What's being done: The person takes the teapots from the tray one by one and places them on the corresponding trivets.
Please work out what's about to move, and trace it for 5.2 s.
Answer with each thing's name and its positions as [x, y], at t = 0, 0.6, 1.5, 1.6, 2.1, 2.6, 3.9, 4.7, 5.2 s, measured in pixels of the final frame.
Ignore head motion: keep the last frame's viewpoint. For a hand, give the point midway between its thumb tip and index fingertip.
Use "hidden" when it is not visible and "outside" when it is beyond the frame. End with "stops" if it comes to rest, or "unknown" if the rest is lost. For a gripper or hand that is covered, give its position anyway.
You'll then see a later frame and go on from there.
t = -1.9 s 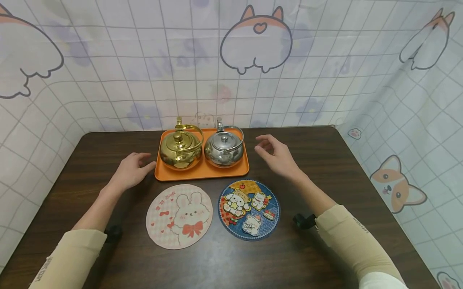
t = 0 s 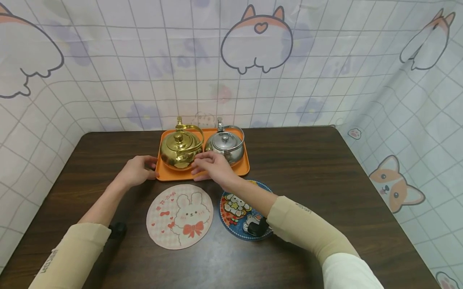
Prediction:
gold teapot: [181, 150] [181, 150] [181, 150] [181, 150] [181, 150] [180, 152] [177, 159] [178, 165] [175, 169]
right hand: [197, 158] [194, 150] [192, 146] [192, 146] [191, 147] [191, 148] [191, 153] [193, 160] [193, 167]

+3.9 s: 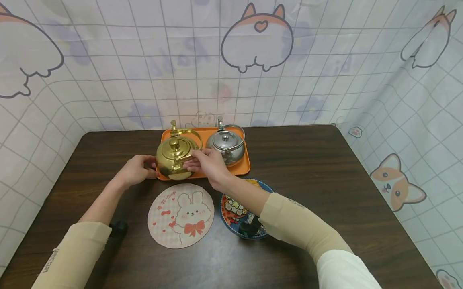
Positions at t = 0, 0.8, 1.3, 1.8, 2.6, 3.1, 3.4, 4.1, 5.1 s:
gold teapot: [178, 158] [179, 164] [176, 169] [175, 178] [178, 192] [178, 199] [178, 202] [178, 205] [178, 206]
right hand: [192, 152] [194, 159] [194, 166] [195, 176] [197, 191] [198, 198] [198, 201] [193, 204] [220, 184]

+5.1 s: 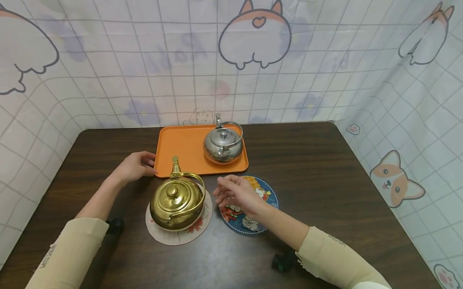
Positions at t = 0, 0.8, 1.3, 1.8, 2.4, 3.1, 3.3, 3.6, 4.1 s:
right hand: [218, 182] [233, 153] [234, 145] [233, 142] [233, 139] [233, 140] [234, 140] [236, 141] [239, 143]

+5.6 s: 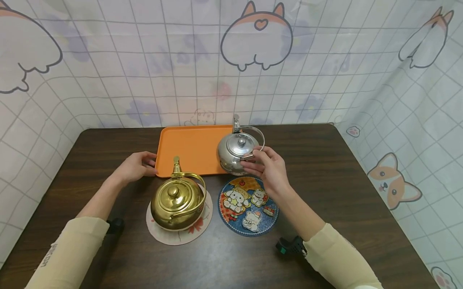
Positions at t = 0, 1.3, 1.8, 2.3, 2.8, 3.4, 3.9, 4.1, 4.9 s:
silver teapot: [239, 153] [245, 157] [248, 166] [253, 175] [254, 185] [251, 193] stops
right hand: [252, 150] [263, 156] [266, 165] [271, 173] [271, 182] [269, 192] [263, 197] [264, 195] [269, 190]

